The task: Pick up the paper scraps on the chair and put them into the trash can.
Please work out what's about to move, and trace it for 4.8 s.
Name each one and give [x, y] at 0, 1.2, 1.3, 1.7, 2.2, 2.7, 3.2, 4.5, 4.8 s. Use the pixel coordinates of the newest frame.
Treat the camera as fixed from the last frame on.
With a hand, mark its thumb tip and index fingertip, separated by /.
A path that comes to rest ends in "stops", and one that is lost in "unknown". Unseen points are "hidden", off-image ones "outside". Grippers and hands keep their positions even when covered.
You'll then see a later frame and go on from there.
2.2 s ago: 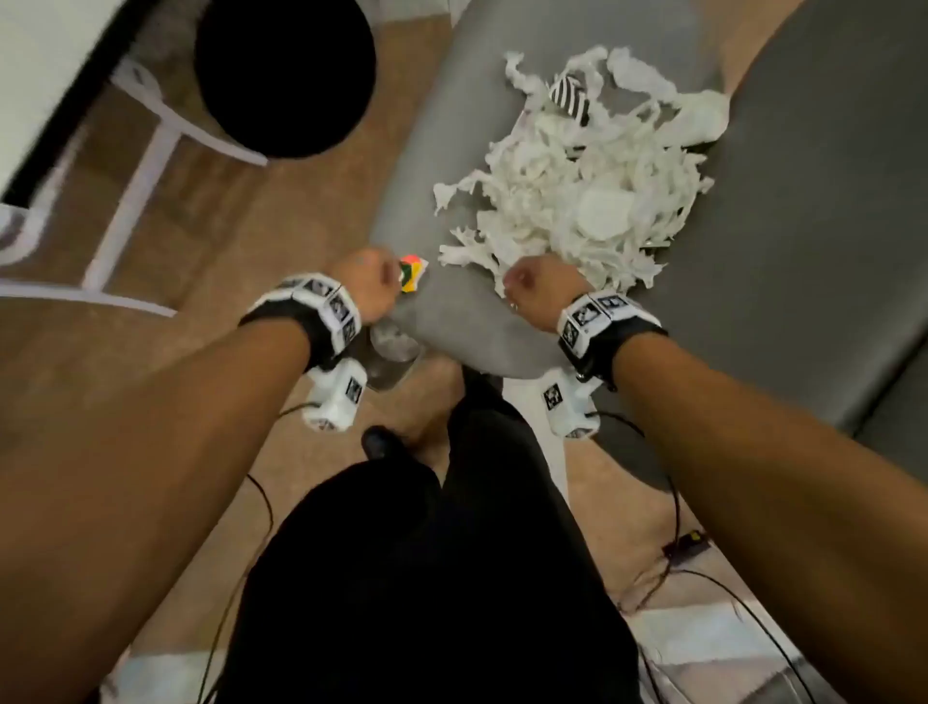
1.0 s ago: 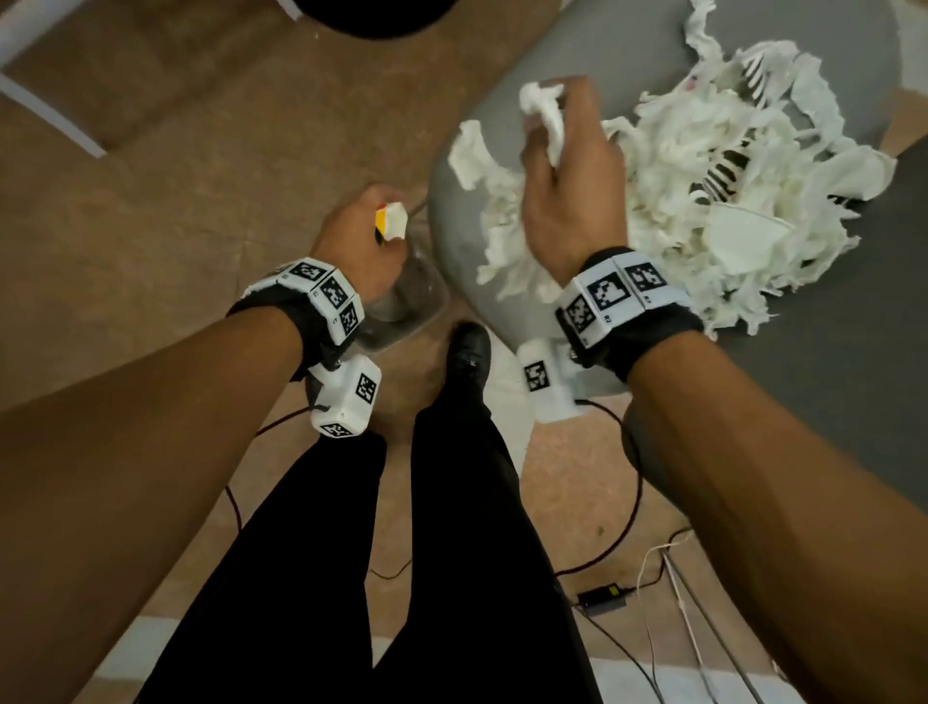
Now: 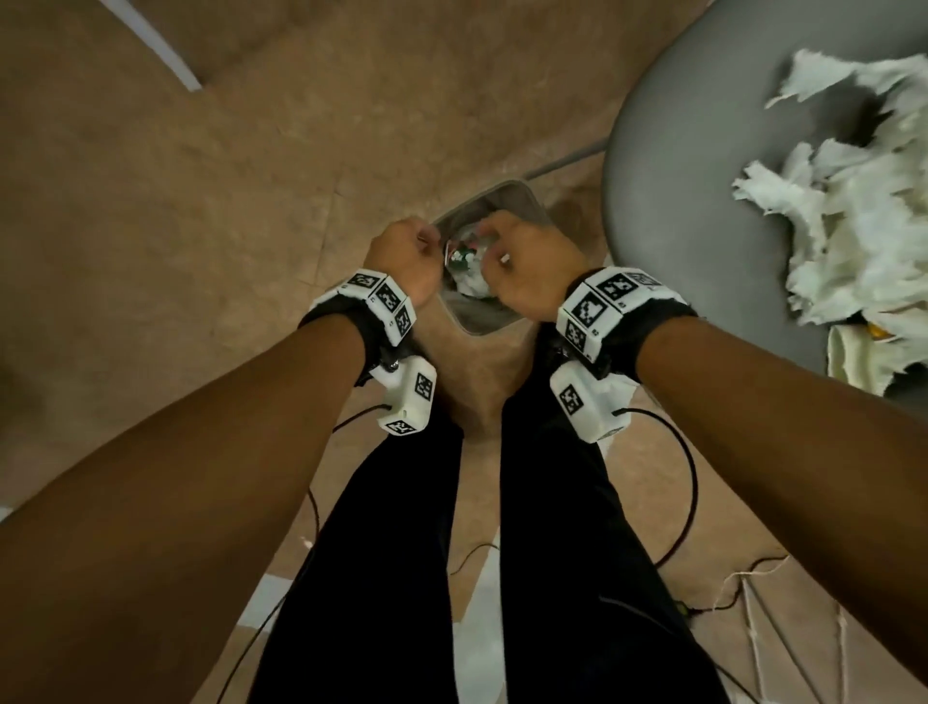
twisted white paper scrap: hidden outside [905, 108] [747, 137] [459, 208] [470, 246] hidden hidden hidden
bunch of white paper strips: hidden hidden hidden outside [534, 204] [497, 253] hidden hidden hidden
white paper cup with paper scraps: outside outside outside outside outside outside outside [816, 203] [710, 234]
left hand: [435, 246]/[442, 242] outside/[889, 117] [923, 105]/[855, 125] [731, 109]/[730, 78] [463, 208]/[465, 215] [468, 261]/[465, 241] [693, 65]/[707, 63] [767, 151]/[777, 181] [675, 182]/[677, 199]
right hand: [488, 255]/[481, 236] outside outside outside [548, 221]/[541, 207] [514, 291]/[515, 250] [720, 152]/[697, 146] outside outside

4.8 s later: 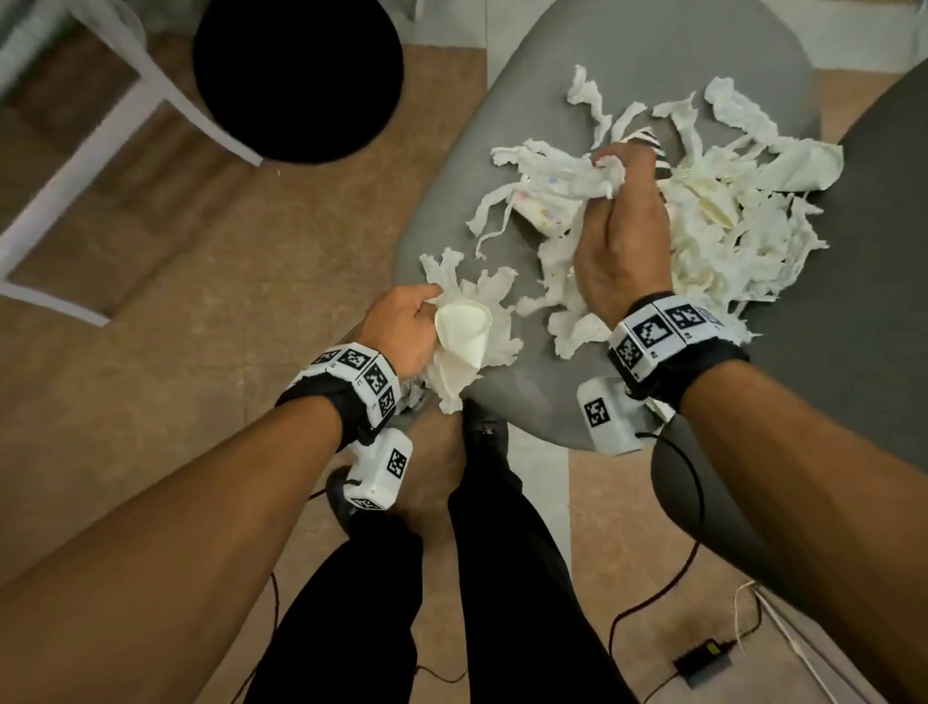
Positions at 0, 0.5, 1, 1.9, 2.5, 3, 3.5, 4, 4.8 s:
white paper cup with paper scraps: [463, 334] [353, 390] [362, 390] hidden hidden hidden hidden hidden hidden
torn white paper strip: [606, 174] [369, 344] [365, 359] hidden hidden hidden hidden hidden hidden
crushed white paper cup: hidden [481, 319] [481, 319] [481, 319] [502, 310] [471, 273] [388, 315] [313, 408] hidden
color-dotted paper cup with scraps: [548, 199] [548, 199] [548, 199] [548, 199] [548, 199] [519, 180] [422, 261] [336, 384] [379, 352]
left hand: [428, 307]/[443, 313] [331, 385]/[349, 378] [337, 398]/[339, 391] [352, 349]/[363, 344] [508, 337]/[505, 299] [481, 294]/[473, 255] [410, 325]/[389, 294] [331, 409]/[306, 399] [355, 271]/[359, 266]
right hand: [609, 195]/[593, 170] [385, 341]/[384, 323] [369, 360]/[373, 356] [359, 351]/[352, 346] [584, 215]/[588, 197] [548, 210]/[529, 179] [460, 264]/[451, 245] [357, 381]/[363, 365] [418, 307]/[404, 304]

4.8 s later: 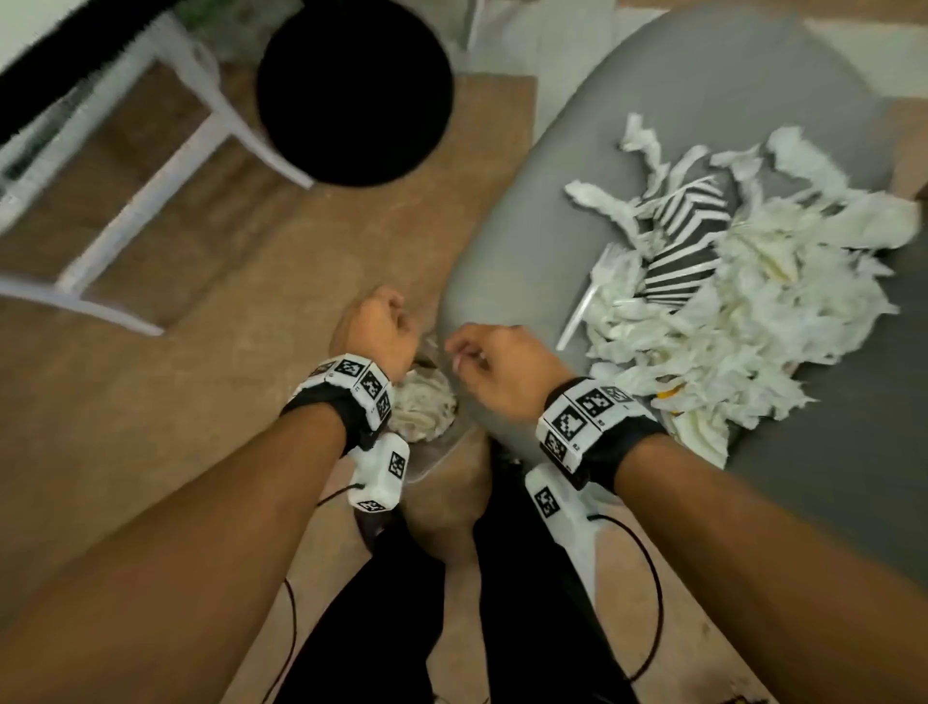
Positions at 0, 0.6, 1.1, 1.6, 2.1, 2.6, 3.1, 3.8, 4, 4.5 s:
black and white striped paper cup: [692, 212] [668, 210] [671, 226] [660, 209] [398, 384] [388, 423] [437, 402] hidden hidden hidden
white plastic fork with paper scrap: [594, 290] [591, 286] [541, 310] [555, 310] [365, 369] [369, 413] hidden hidden hidden hidden
long branching white paper strip: [612, 208] [612, 208] [612, 208] [612, 208] [612, 208] [612, 208] [612, 208] [622, 243] [600, 257] [553, 291]
short white paper scrap: [742, 171] [742, 171] [742, 171] [742, 171] [742, 171] [742, 171] [742, 171] [742, 171] [737, 181] [641, 169]
left hand: [401, 316]/[405, 310] [565, 301]/[569, 289] [520, 305]/[516, 290] [530, 306]/[527, 298] [360, 385]/[368, 387] [362, 436]/[362, 427] [423, 299]/[428, 290] [597, 268]/[610, 257] [583, 274]/[597, 242] [536, 287]/[535, 297]
right hand: [462, 361]/[448, 355] [666, 227]/[670, 181] [700, 227]/[692, 205] [705, 195]/[694, 176] [412, 357]/[409, 349] [393, 426]/[386, 399] [540, 288]/[527, 270] [734, 210]/[737, 172] [748, 229]/[746, 196] [683, 167]/[670, 161]

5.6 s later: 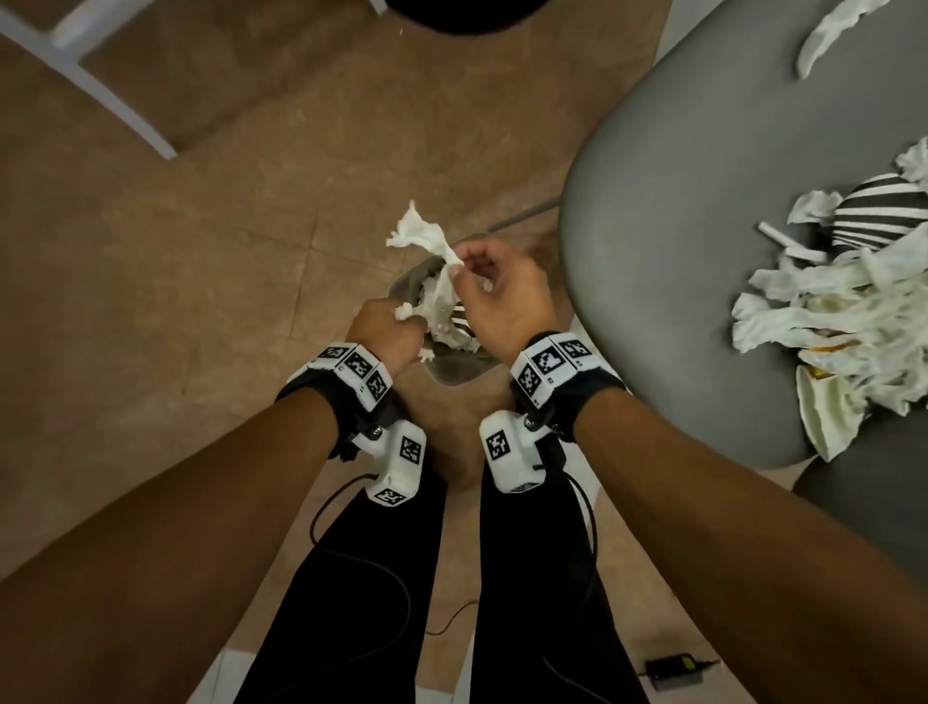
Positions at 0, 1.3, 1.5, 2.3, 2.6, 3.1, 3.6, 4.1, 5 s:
black and white striped paper cup: [879, 215] [879, 215] [879, 215] [891, 209] [875, 135] [409, 248] [453, 325] [502, 303] hidden
small twisted white paper strip: [832, 32] [817, 33] [834, 132] [812, 183] [777, 89] [358, 212] [415, 284] hidden hidden
white paper cup: outside outside outside outside outside [460, 279] hidden hidden hidden
white plastic fork with crumpled paper: [786, 241] [786, 241] [786, 241] [786, 241] [786, 241] [786, 241] [786, 241] [786, 241] [823, 213]
left hand: [420, 323]/[428, 329] [818, 82]/[824, 77] [890, 100]/[885, 116] [876, 203]/[857, 196] [856, 95]/[830, 112] [378, 218]/[383, 232] [433, 292]/[431, 303] [489, 253]/[483, 245] [826, 235]/[797, 239]
right hand: [458, 266]/[453, 256] outside outside outside outside [430, 318]/[485, 223] [482, 328]/[496, 263] [587, 240]/[573, 190] outside

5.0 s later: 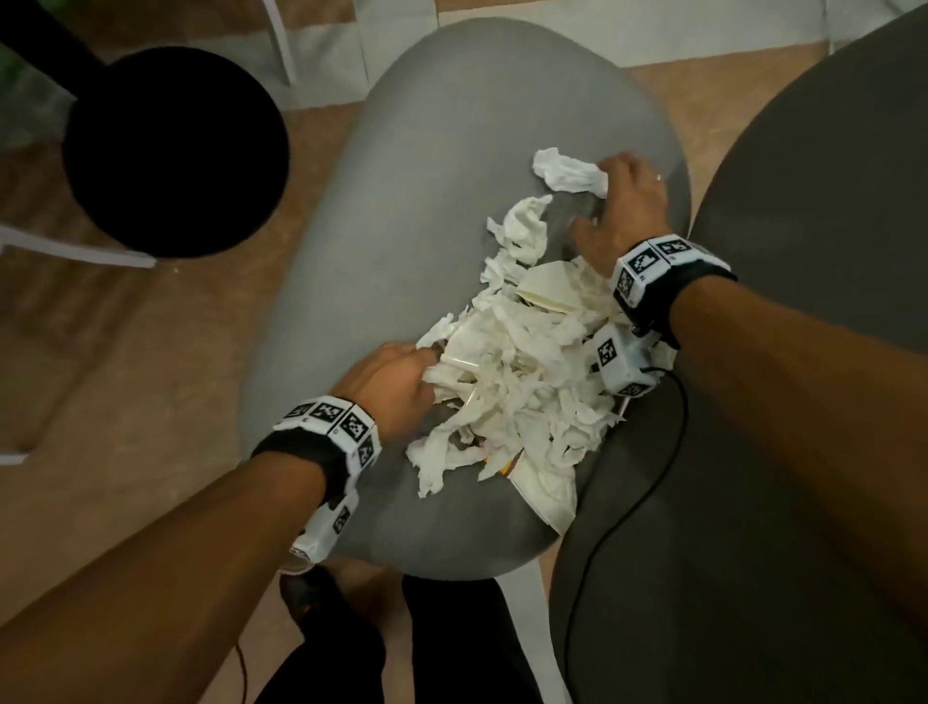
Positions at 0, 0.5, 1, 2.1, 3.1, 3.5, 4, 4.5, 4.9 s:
elongated white tissue wad: [570, 173] [473, 228] [389, 294] [252, 505] hidden hidden hidden hidden hidden
white plastic fork with crumpled paper: [439, 356] [401, 367] [304, 409] [253, 544] hidden hidden hidden hidden hidden
white plastic spoon with paper scraps: hidden hidden hidden hidden [487, 368] [456, 367] [434, 375] [415, 312] [238, 418]
left hand: [433, 384]/[431, 383] [386, 368]/[402, 356] [236, 419]/[259, 409] [225, 566]/[240, 545] [448, 418]/[468, 349] [404, 397]/[426, 362] [423, 448]/[405, 373] [356, 414]/[360, 406] [240, 452]/[253, 481]
right hand: [581, 218]/[604, 171] [476, 275]/[478, 234] [379, 317]/[374, 297] [234, 526]/[242, 488] [488, 421]/[529, 338] [482, 377]/[508, 368] [467, 424]/[474, 366] [416, 346]/[447, 344] [252, 461]/[280, 455]

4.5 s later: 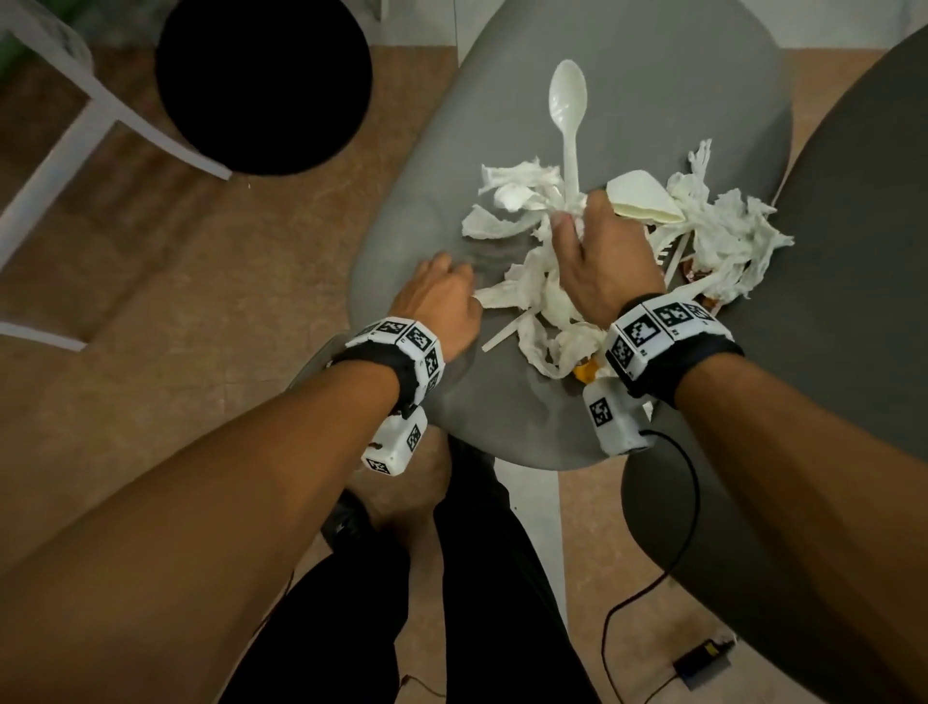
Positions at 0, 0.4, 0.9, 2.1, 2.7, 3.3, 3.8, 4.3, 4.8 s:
white plastic spoon with paper scraps: [560, 181] [387, 257] [314, 392] hidden hidden hidden hidden hidden hidden
curled white paper strips: hidden [551, 301] [551, 301] [534, 336] [501, 299] [389, 333] [291, 423] [305, 416] hidden
flattened cream paper cup: [642, 197] [642, 197] [642, 197] [642, 197] [630, 192] [436, 250] [323, 388] hidden hidden
left hand: [469, 291]/[468, 288] [367, 303]/[375, 333] [301, 412]/[305, 422] [540, 340]/[541, 270] [478, 302]/[482, 282] [356, 335]/[357, 321] [296, 434]/[295, 419] [299, 436]/[293, 419] [461, 255]/[445, 222]
right hand: [559, 211]/[577, 223] [397, 296]/[412, 304] [306, 417]/[317, 427] [570, 248]/[557, 248] [660, 211]/[650, 188] [442, 273]/[450, 270] [327, 406]/[327, 390] [331, 417]/[323, 408] [520, 251]/[507, 243]

